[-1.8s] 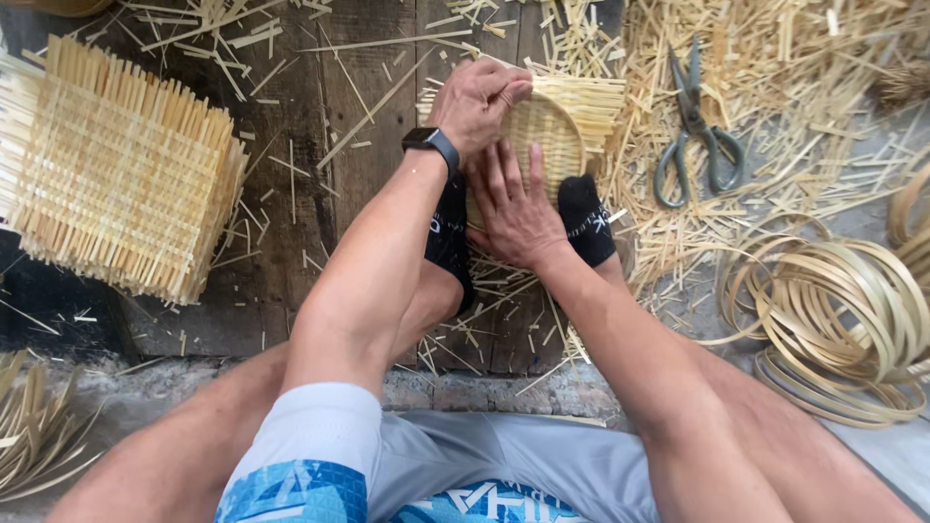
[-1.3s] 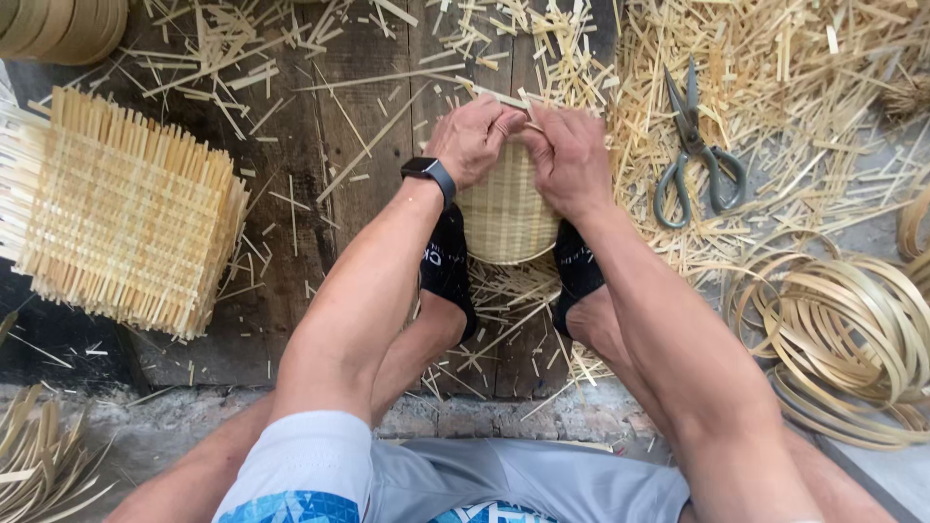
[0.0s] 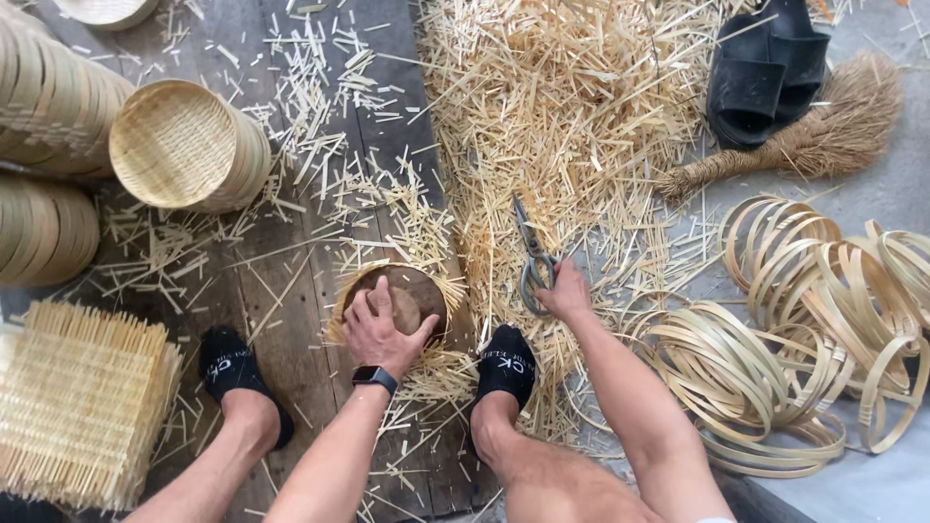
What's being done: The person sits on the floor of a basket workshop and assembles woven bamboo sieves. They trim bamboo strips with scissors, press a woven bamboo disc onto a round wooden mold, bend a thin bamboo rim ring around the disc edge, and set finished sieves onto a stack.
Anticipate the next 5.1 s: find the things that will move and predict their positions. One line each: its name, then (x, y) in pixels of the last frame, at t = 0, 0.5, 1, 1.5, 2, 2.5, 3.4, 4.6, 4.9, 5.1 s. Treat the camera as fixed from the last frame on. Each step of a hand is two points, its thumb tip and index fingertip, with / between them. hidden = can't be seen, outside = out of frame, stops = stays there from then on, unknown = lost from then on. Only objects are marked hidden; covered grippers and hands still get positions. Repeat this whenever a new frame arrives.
round woven bamboo sieve: (395, 308) (404, 300) (404, 305) (416, 306) (410, 305) (412, 304) stops
metal scissors: (535, 254) (529, 302) (491, 291) (475, 279) (482, 277) (483, 271) (471, 268) (476, 268) (489, 270) (475, 268)
round wooden mold: (397, 305) (406, 300) (406, 305) (417, 308) (410, 307) (413, 302) (415, 308) stops
left hand: (431, 320)/(382, 274) (421, 332)/(425, 273) (444, 323)/(387, 269) (437, 332)/(410, 275) (428, 343)/(426, 280) (427, 338)/(422, 272) (425, 354)/(446, 288) (445, 337)/(429, 272) (423, 352)/(439, 291) (415, 357)/(450, 298)
right hand: (534, 290)/(556, 267) (514, 326)/(545, 324) (494, 312)/(522, 291) (509, 288)/(521, 274) (516, 278)/(521, 277) (502, 284)/(514, 264) (508, 277)/(520, 264) (501, 282)/(519, 259) (510, 276)/(525, 264) (509, 275)/(519, 265)

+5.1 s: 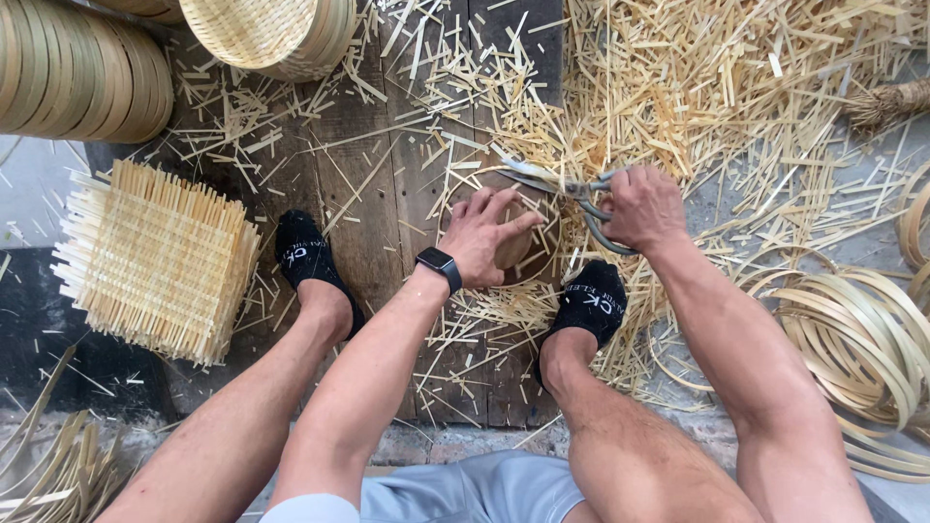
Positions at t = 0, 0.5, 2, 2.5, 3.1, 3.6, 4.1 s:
round woven bamboo sieve: (503, 225) (502, 225) (515, 229) (508, 216) (478, 196) (454, 160) outside
metal scissors: (575, 189) (595, 188) (663, 157) stops
round wooden mold: (504, 227) (504, 227) (513, 228) (506, 215) (577, 221) (583, 226) (524, 220)
left hand: (492, 279)/(541, 221) (506, 272)/(539, 215) (462, 224)/(457, 222) (477, 242)/(479, 238) (424, 177)/(438, 176) (490, 214)/(493, 191) (270, 37)/(284, 12)
right hand: (611, 201)/(627, 191) (614, 205)/(637, 203) (569, 238)/(571, 239) (554, 242)/(555, 245) (621, 235)/(593, 205) (620, 233)/(596, 221) (605, 213)/(580, 228)

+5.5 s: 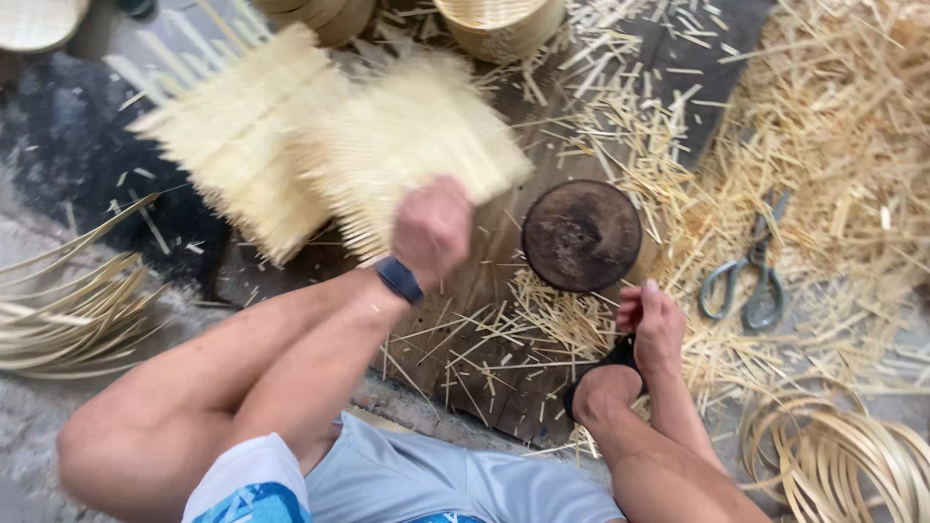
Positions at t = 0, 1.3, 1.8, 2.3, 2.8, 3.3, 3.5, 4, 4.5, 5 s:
woven bamboo sieve mat: (407, 153) (594, 262) stops
thin bamboo rim ring: hidden (774, 501) (774, 501) (774, 501) (768, 480) (917, 465) (743, 388) (663, 345) (638, 370) (611, 267)
bunch of bamboo rim rings: (836, 458) (836, 458) (906, 519) (866, 393) (890, 385) stops
left hand: (451, 206)/(455, 207) (461, 232)/(439, 203) (421, 208)/(408, 193) (412, 214)/(398, 199) (416, 185)/(401, 166) (664, 249)/(691, 258) (627, 232)/(643, 255) (551, 166)/(547, 207) (579, 199)/(553, 229) (541, 202)/(538, 191)
right hand: (647, 282)/(622, 292) (838, 465)/outside outside (881, 453)/(894, 470) (768, 453)/(766, 456) (916, 347)/(922, 346) (803, 309)/(866, 259) (807, 262)/(743, 283) (757, 247)/(762, 304) (674, 256)/(678, 248)

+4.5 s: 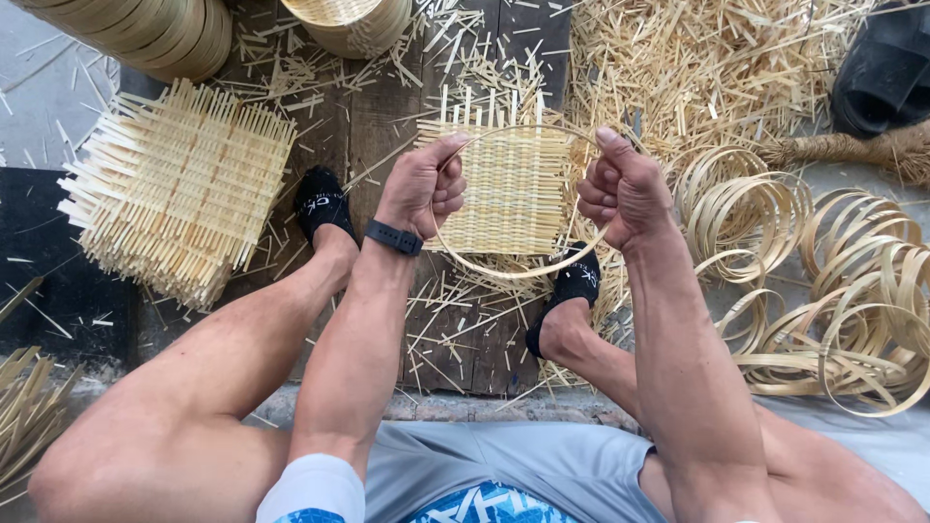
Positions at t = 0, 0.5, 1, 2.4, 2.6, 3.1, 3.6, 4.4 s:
woven bamboo sieve mat: (494, 183) (494, 183) (494, 183) (469, 137) (459, 136) (469, 144) (486, 189) (497, 180)
thin bamboo rim ring: (520, 200) (497, 169) (488, 181) (412, 143) (390, 131) (400, 132) (465, 143) hidden
left hand: (460, 134)/(448, 166) (437, 160)/(432, 152) (432, 191)/(429, 180) (491, 104)/(486, 100) (493, 100)/(497, 95) (503, 103)/(504, 116) (499, 142)/(498, 149) (496, 237)/(509, 219)
right hand: (605, 129)/(624, 173) (559, 174)/(561, 168) (540, 196)/(544, 189) (474, 212)/(481, 148) (451, 225)/(453, 167) (463, 231)/(465, 179) (509, 149)/(513, 172) (597, 231)/(601, 241)

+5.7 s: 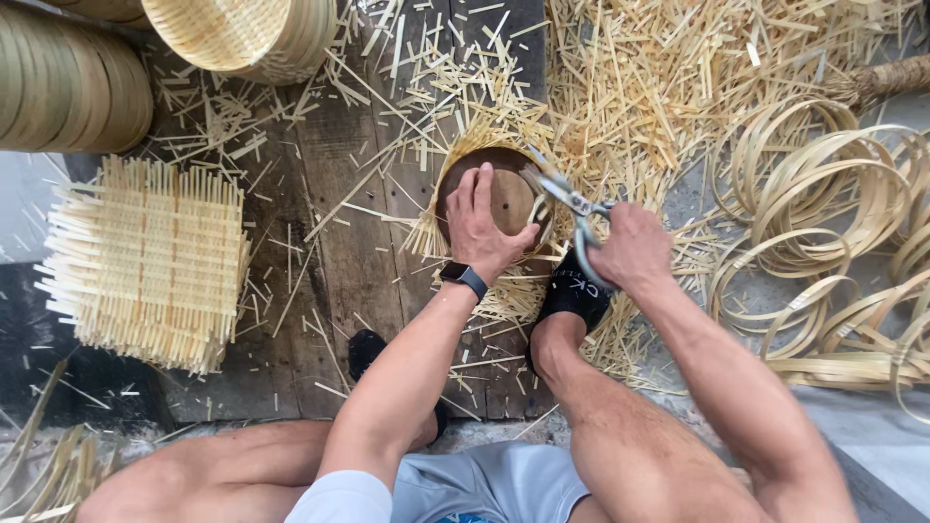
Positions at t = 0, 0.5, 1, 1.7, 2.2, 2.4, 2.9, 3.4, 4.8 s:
metal scissors: (580, 208) (589, 195) (571, 183) (579, 186) (558, 173) (573, 180) (568, 185) (567, 182) (599, 168)
round wooden mold: (494, 200) (487, 202) (494, 208) (492, 212) (489, 213) (493, 215) (498, 218) (494, 220) (484, 219)
woven bamboo sieve mat: (491, 198) (485, 199) (493, 205) (490, 209) (487, 210) (492, 214) (496, 217) (492, 220) (484, 219)
left hand: (530, 229)/(485, 164) (523, 243)/(503, 170) (516, 251)/(526, 182) (517, 251)/(484, 164) (509, 225)/(432, 145) (534, 245)/(469, 181) (503, 262)/(513, 187) (514, 252)/(482, 178) (498, 265)/(506, 190)
right hand: (592, 232)/(624, 224) (611, 203)/(627, 198) (597, 199)/(624, 184) (606, 193)/(617, 176) (600, 182)/(606, 175) (607, 191)/(622, 181) (596, 206)/(622, 185) (601, 201)/(616, 190) (617, 192)/(641, 199)

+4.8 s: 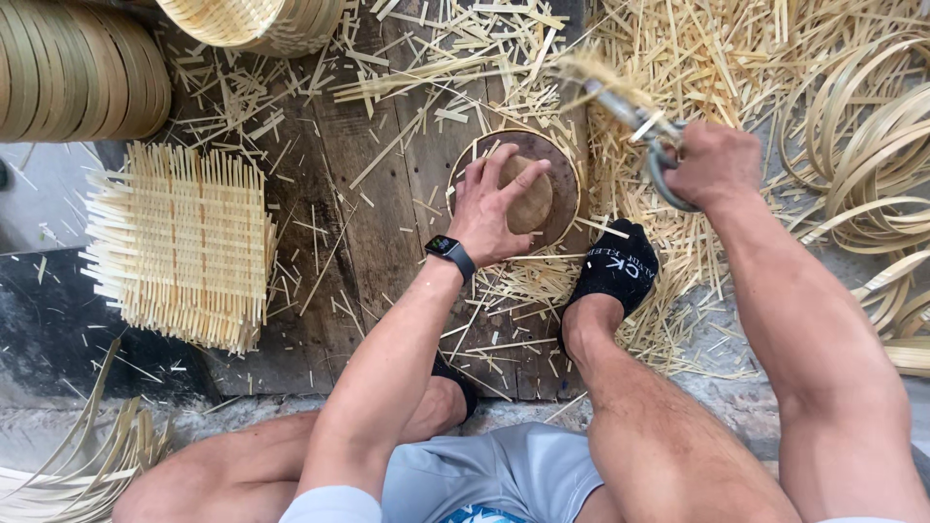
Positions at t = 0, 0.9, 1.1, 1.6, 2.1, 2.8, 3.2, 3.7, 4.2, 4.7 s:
metal scissors: (647, 128) (707, 100) stops
round wooden mold: (514, 192) (530, 195) (532, 195) (534, 178) (577, 175) (653, 191) (651, 187) (644, 190) (540, 154) (526, 152)
woven bamboo sieve mat: (514, 192) (531, 195) (533, 195) (534, 181) (557, 162) (505, 196) (497, 115) outside outside outside
left hand: (531, 240)/(539, 159) (463, 151)/(452, 147) (476, 198)/(475, 189) (497, 218)/(506, 217) (530, 212)/(518, 170) (426, 216)/(434, 178) (439, 173)/(465, 166) outside (296, 129)/(206, 64) (261, 246)/(210, 218)
right hand: (666, 154)/(694, 162) (585, 204)/(591, 198) (585, 208)/(586, 204) (579, 212)/(579, 216) (559, 208)/(593, 173) (672, 229)/(668, 176) (677, 221)/(668, 179) (671, 220)/(659, 184) (571, 163)/(558, 152) (583, 177)/(566, 177)

